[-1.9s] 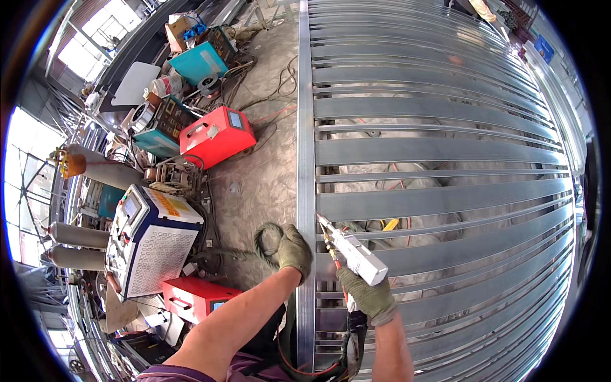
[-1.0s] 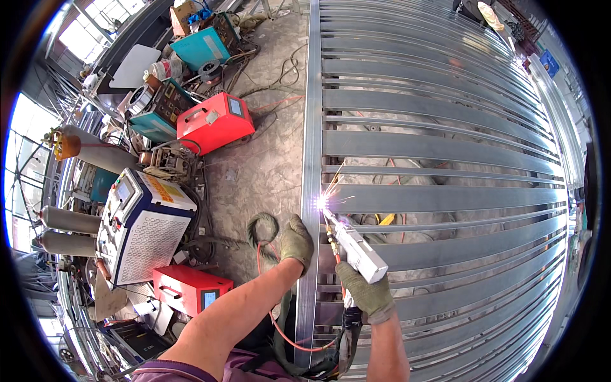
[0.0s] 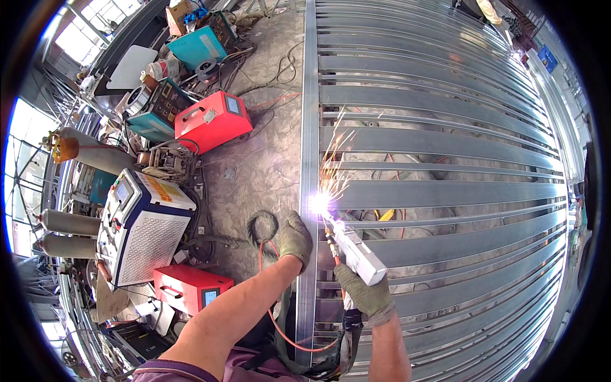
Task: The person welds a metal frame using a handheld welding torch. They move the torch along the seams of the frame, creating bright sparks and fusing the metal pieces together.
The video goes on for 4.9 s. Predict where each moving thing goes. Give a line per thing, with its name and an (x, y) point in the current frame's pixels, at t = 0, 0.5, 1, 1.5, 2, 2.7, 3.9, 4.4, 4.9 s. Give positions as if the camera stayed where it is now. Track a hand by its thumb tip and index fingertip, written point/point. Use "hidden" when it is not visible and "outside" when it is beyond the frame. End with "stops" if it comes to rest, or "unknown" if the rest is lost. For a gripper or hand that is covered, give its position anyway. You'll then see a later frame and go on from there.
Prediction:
silver handheld laser welding torch: (358, 255) (358, 257) (365, 264) (364, 296) (361, 294) (359, 295) (358, 300) stops
right hand: (338, 271)/(342, 256) (338, 272)/(344, 257) (348, 275)/(351, 262) (344, 311)/(347, 295) (341, 310)/(343, 294) (339, 311)/(341, 295) (338, 315)/(340, 300) (337, 316)/(342, 299) (335, 319)/(338, 304)

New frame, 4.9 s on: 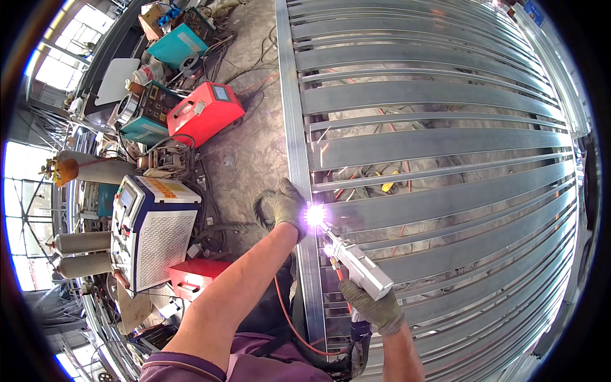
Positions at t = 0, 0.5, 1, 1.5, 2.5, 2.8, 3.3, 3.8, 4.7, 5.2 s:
silver handheld laser welding torch: (364, 269) (366, 271) (371, 273) (366, 276) (365, 280) (363, 281) (368, 283) (365, 285) (367, 294) (381, 330)
left hand: (300, 194)/(284, 188) (300, 206)/(293, 187) (303, 203)/(299, 183) (298, 203)/(293, 185) (296, 183)/(287, 185) (292, 189)/(280, 182) (298, 176)/(295, 181) (293, 177)/(291, 184) (292, 174)/(297, 183) (299, 168)/(306, 178)
right hand: (343, 288)/(346, 271) (346, 288)/(349, 272) (348, 289)/(352, 276) (346, 292)/(349, 278) (345, 297)/(348, 280) (342, 300)/(344, 281) (347, 300)/(351, 282) (344, 303)/(347, 285) (344, 306)/(350, 289) (356, 341)/(365, 326)

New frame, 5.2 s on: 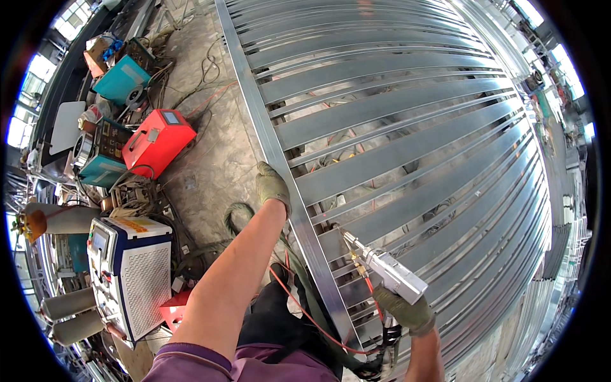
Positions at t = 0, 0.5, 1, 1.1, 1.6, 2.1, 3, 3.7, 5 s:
silver handheld laser welding torch: (394, 274) (374, 253) (367, 249) (367, 249) (366, 249) (364, 250) (364, 251) (365, 253) (371, 267)
left hand: (261, 161)/(268, 171) (271, 209)/(272, 214) (265, 211)/(263, 214) (266, 211)/(263, 215) (267, 210)/(264, 217) (266, 210)/(259, 215) (265, 210)/(265, 215) (265, 209)/(261, 215) (266, 210)/(258, 215)
right hand: (377, 295)/(378, 278) (360, 273)/(358, 254) (357, 270)/(352, 251) (356, 269)/(351, 250) (354, 268)/(349, 248) (354, 270)/(348, 251) (354, 273)/(348, 254) (355, 274)/(350, 255) (361, 288)/(356, 274)

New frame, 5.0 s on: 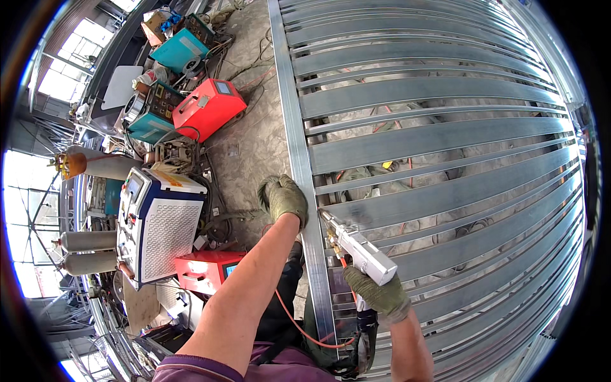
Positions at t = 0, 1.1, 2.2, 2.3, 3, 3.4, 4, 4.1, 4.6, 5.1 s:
silver handheld laser welding torch: (367, 257) (366, 261) (366, 267) (366, 268) (367, 272) (366, 274) (367, 277) (367, 277) (367, 280) (367, 282)
right hand: (348, 276)/(349, 260) (347, 280)/(349, 264) (346, 287)/(348, 271) (346, 287)/(348, 270) (347, 289)/(350, 271) (346, 292)/(350, 274) (347, 294)/(350, 276) (347, 294)/(350, 276) (346, 297)/(350, 279) (346, 300)/(350, 283)

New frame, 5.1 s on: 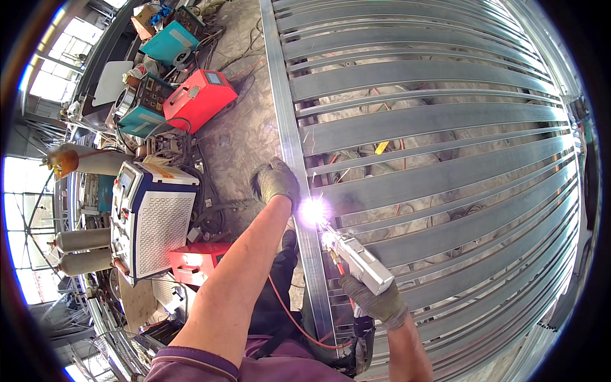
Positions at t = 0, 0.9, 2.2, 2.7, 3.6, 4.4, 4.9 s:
right hand: (344, 285)/(346, 267) (344, 289)/(346, 271) (342, 297)/(346, 280) (340, 296)/(344, 280) (345, 286)/(346, 271) (341, 288)/(343, 273) (341, 291)/(342, 275)

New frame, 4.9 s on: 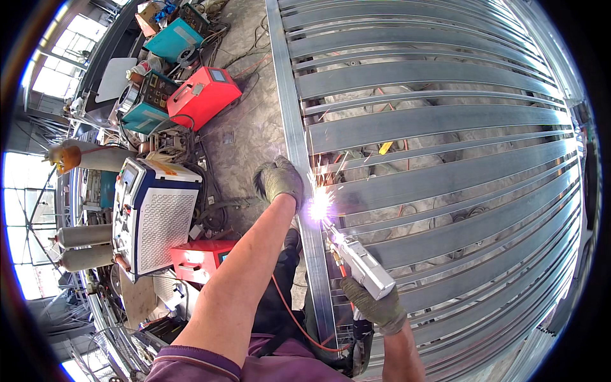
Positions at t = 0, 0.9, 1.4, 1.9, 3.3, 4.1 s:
silver handheld laser welding torch: (366, 268) (366, 273) (365, 276) (371, 278) (366, 267) (385, 286)
right hand: (345, 289)/(347, 274) (344, 294)/(347, 280) (343, 295)/(347, 280) (346, 294)/(350, 280) (345, 284)/(347, 269) (359, 303)/(364, 285)

